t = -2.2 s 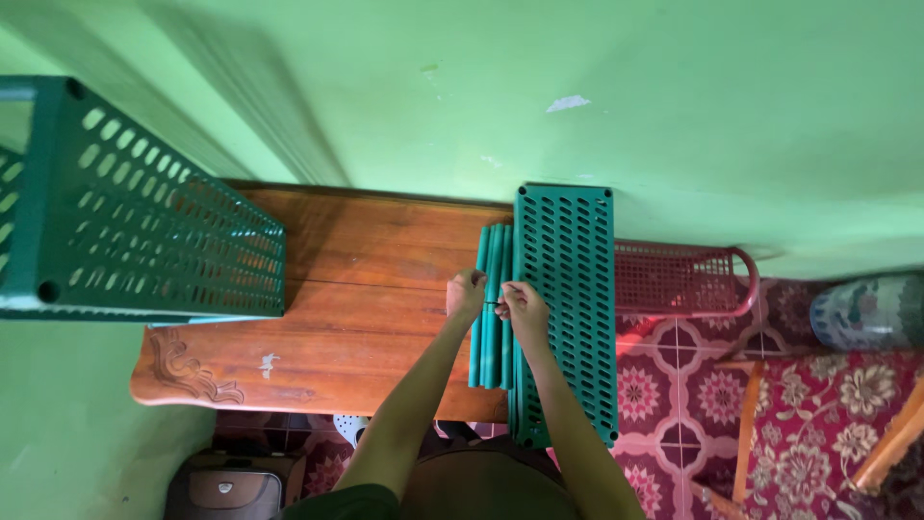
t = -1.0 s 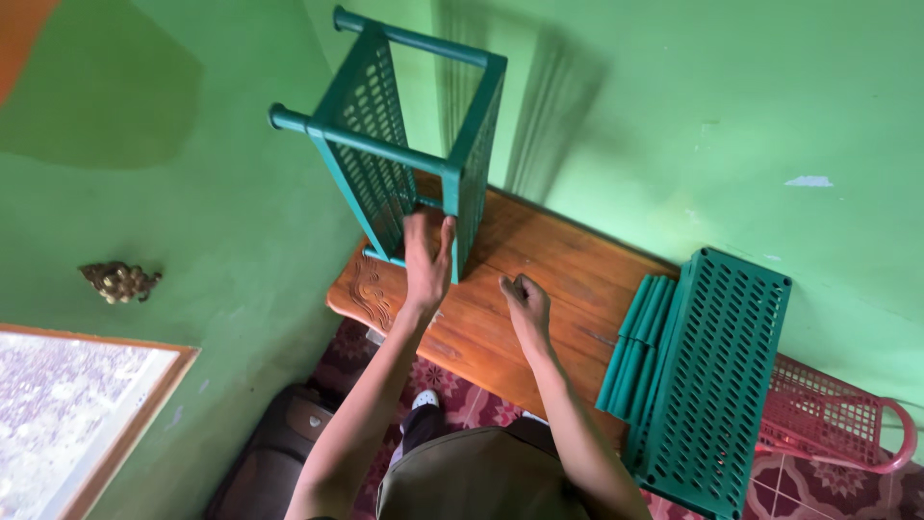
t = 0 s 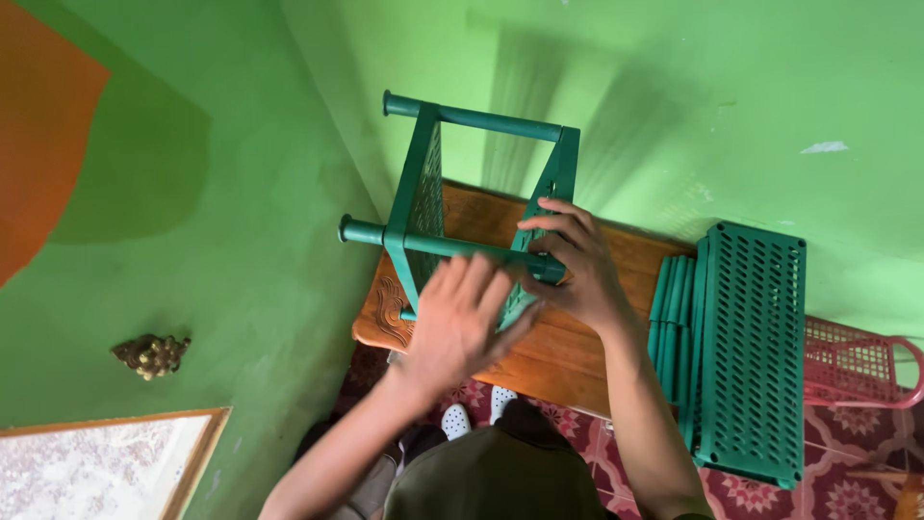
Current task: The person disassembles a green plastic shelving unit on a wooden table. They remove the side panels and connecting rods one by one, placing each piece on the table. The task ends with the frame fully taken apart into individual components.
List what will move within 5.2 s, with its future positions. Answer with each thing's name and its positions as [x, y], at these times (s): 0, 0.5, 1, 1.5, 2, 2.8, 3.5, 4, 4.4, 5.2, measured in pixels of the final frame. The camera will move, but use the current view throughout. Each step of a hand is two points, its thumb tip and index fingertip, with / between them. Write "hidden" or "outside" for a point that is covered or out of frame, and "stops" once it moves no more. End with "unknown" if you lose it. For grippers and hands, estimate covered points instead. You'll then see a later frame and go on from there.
green shelf frame with feet: [420, 202] [421, 212] [413, 220] [418, 217] [420, 214] [402, 243] [402, 280] [437, 271] [452, 274] [452, 278]
green perforated shelf panel: [549, 209] [559, 201] [555, 206] [561, 209] [565, 213] [544, 255] [540, 312] [532, 294] stops
green plastic rod: hidden hidden hidden hidden hidden hidden hidden [498, 238] [506, 225] [506, 220]
left hand: [531, 311]/[509, 278] [564, 306]/[526, 265] [556, 314]/[495, 296] [543, 317]/[463, 319] [560, 324]/[479, 307] [551, 344]/[508, 314] [518, 335]/[496, 287] [520, 370]/[485, 341] [522, 401]/[491, 374] [524, 408]/[497, 385]
right hand: [519, 277]/[535, 260] [539, 287]/[555, 274] [535, 299]/[551, 278] [528, 317]/[545, 283] [538, 316]/[543, 284] [540, 183]/[531, 170] [537, 304]/[542, 269] [513, 368]/[526, 344] [516, 399]/[522, 377] [518, 407]/[515, 382]

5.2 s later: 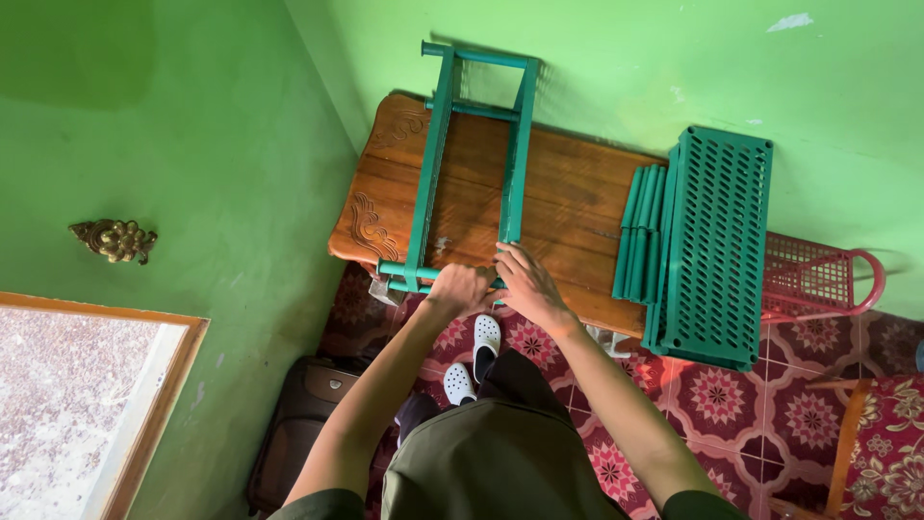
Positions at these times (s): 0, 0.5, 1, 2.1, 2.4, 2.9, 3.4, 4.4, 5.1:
green shelf frame with feet: [432, 170] [426, 172] [431, 171] [427, 164] [433, 148] [433, 139] [446, 95] [446, 85] [435, 54]
green perforated shelf panel: [515, 176] [510, 176] [516, 175] [516, 169] [518, 159] [519, 150] [549, 117] [576, 130] [562, 110]
green plastic rod: [485, 111] [474, 112] [479, 115] [475, 104] [481, 92] [478, 79] outside outside outside
left hand: [507, 296]/[480, 280] [510, 295]/[486, 282] [512, 298]/[481, 291] [483, 259]/[464, 251] [438, 217]/[411, 198] [433, 183]/[420, 180] [436, 175]/[423, 171] [437, 195]/[431, 188] [495, 193]/[458, 161]
right hand: [501, 294]/[497, 268] [505, 290]/[502, 275] [509, 288]/[507, 277] [516, 276]/[522, 245] [519, 217]/[537, 200] [507, 169]/[528, 159] [528, 179]/[547, 157] [513, 211]/[543, 192] [524, 209]/[590, 174]

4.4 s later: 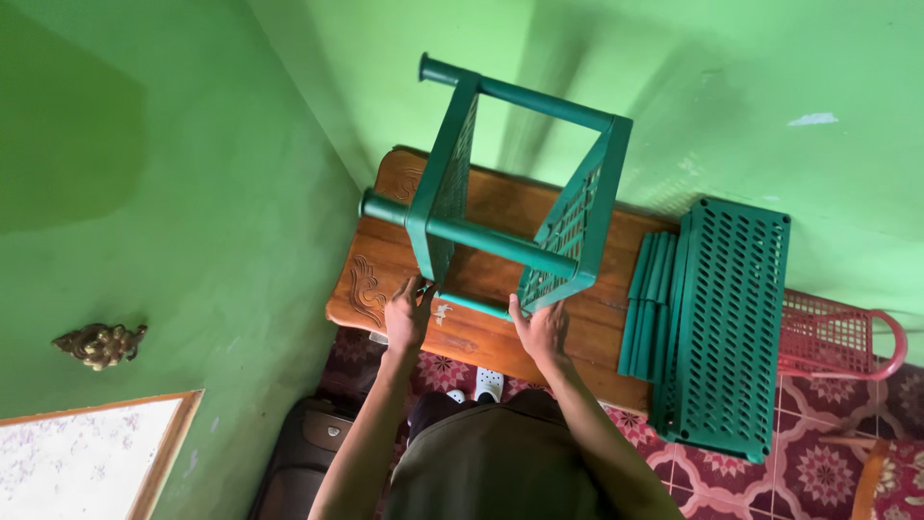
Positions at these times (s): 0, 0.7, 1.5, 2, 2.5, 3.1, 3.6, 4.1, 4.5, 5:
green shelf frame with feet: [446, 181] [431, 187] [441, 171] [432, 176] [444, 150] [447, 156] [418, 194] [419, 241] [412, 259] [414, 265]
green perforated shelf panel: [577, 224] [561, 225] [577, 194] [577, 194] [578, 218] [576, 220] [545, 236] [530, 279] [514, 285] [509, 277]
green plastic rod: [546, 104] [527, 110] [536, 102] [528, 97] [532, 104] [533, 111] [511, 153] [476, 272] [454, 327] [450, 377]
left hand: [435, 286]/[429, 279] [489, 319]/[451, 294] [570, 285]/[507, 259] [572, 290]/[486, 280] [511, 193]/[480, 185] [483, 178]/[443, 180] [444, 232]/[416, 236] [404, 323]/[383, 319] [400, 355]/[381, 353] [415, 374]/[372, 368]
right hand: [512, 299]/[543, 280] [521, 319]/[589, 292] [545, 270]/[573, 252] [545, 279]/[566, 250] [581, 256]/[575, 215] [580, 215]/[593, 180] [544, 270]/[575, 224] [522, 330]/[547, 310] [493, 355]/[511, 306] [489, 388]/[493, 358]

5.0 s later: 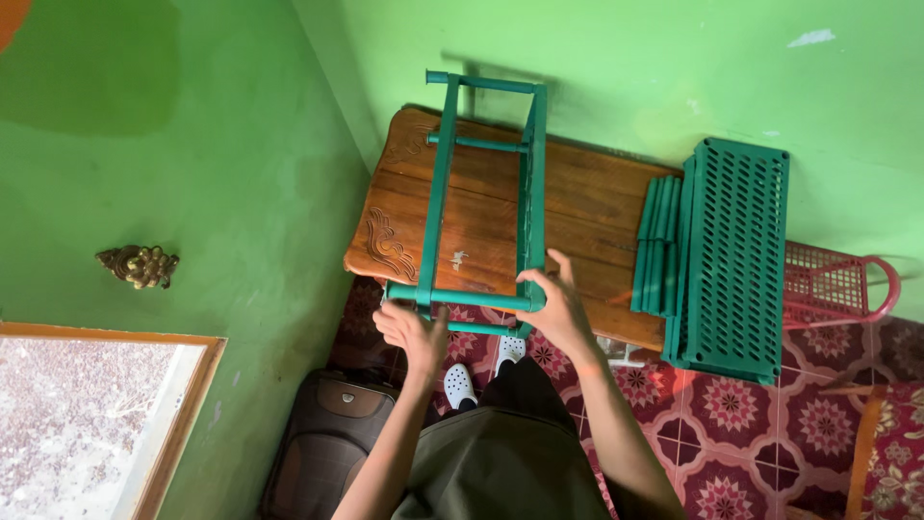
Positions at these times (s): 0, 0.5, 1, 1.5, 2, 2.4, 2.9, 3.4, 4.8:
green shelf frame with feet: [439, 195] [442, 209] [444, 224] [445, 225] [443, 218] [442, 219] [444, 211] stops
green perforated shelf panel: [533, 205] [532, 213] [533, 226] [537, 223] [542, 225] [542, 227] [535, 218] [555, 244] [731, 257]
green plastic rod: [479, 299] [479, 327] [482, 337] [483, 336] [476, 325] stops
left hand: [441, 308]/[400, 300] [524, 335]/[506, 313] [534, 350]/[507, 327] [536, 353]/[506, 335] [536, 350]/[499, 335] [546, 345]/[512, 327] [543, 302]/[546, 279] [550, 291]/[545, 274] [723, 297]/[688, 272]
right hand: [517, 314]/[520, 283] [522, 332]/[519, 304] [520, 345]/[522, 319] [527, 352]/[525, 323] [538, 342]/[539, 320] [534, 346]/[540, 321] [532, 350]/[529, 332] [540, 366]/[576, 324] [763, 302]/[752, 288]

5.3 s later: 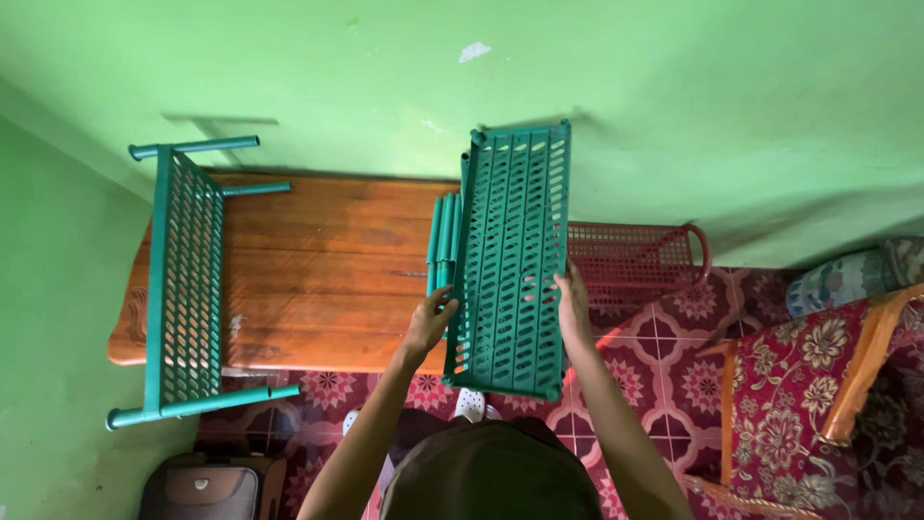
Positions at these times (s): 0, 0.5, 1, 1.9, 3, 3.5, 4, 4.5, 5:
green shelf frame with feet: [185, 279] [185, 279] [185, 279] [185, 279] [182, 279] [186, 276] [161, 280] [154, 286] [153, 276]
green plastic rod: [231, 399] [231, 399] [231, 399] [231, 399] [244, 400] [267, 390] [262, 389] [269, 387] [295, 382]
left hand: [456, 300]/[450, 283] [465, 302]/[457, 288] [474, 299]/[463, 289] [294, 343]/[296, 360] [209, 421]/[189, 399] [207, 427]/[195, 404] [189, 425]/[175, 403] [187, 432]/[168, 405] [198, 395]/[162, 369]
right hand: [558, 273]/[557, 252] [550, 276]/[556, 252] [551, 278]/[564, 260] [366, 303]/[391, 315] [224, 419]/[219, 395] [227, 418]/[230, 398] [213, 416]/[229, 408] [216, 417]/[240, 407] [265, 370]/[271, 378]

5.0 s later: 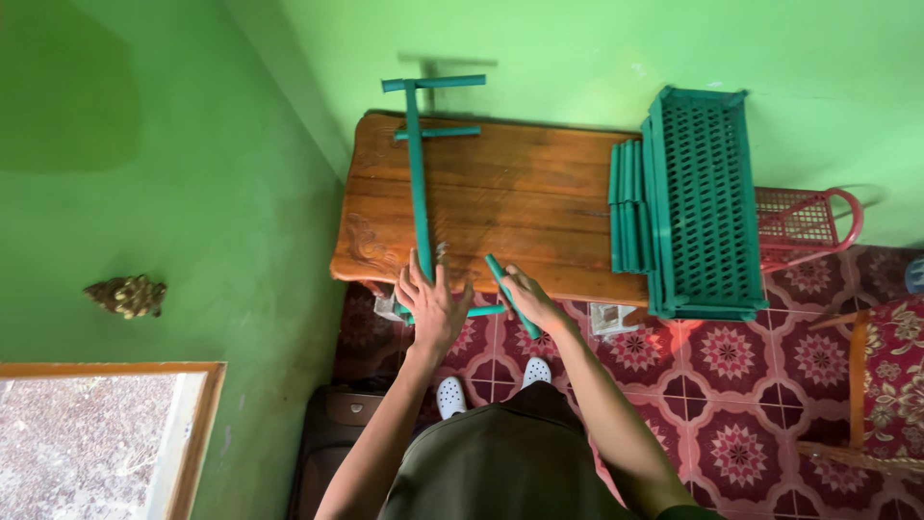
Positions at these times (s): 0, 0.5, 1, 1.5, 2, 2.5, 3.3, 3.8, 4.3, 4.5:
green shelf frame with feet: [419, 185] [438, 192] [438, 192] [438, 192] [438, 192] [438, 192] [438, 192] [438, 192] [433, 199] [429, 200]
green plastic rod: [513, 296] [591, 252] [619, 252] [618, 238] [610, 235] [603, 230] stops
left hand: [470, 285]/[442, 259] [605, 268]/[591, 255] [632, 261]/[618, 251] [642, 238]/[631, 232] [641, 234]/[639, 237] [623, 243]/[623, 243] [498, 292]/[503, 306] [461, 303]/[446, 298] [456, 297]/[442, 304] [444, 292]/[427, 278]
right hand: [504, 276]/[502, 287] [600, 233]/[598, 233] [633, 250]/[633, 241] [651, 234]/[637, 236] [640, 236]/[639, 240] [647, 249]/[643, 249] [534, 272]/[543, 281] [479, 308]/[479, 293] [469, 323]/[474, 310] [465, 312]/[470, 301]

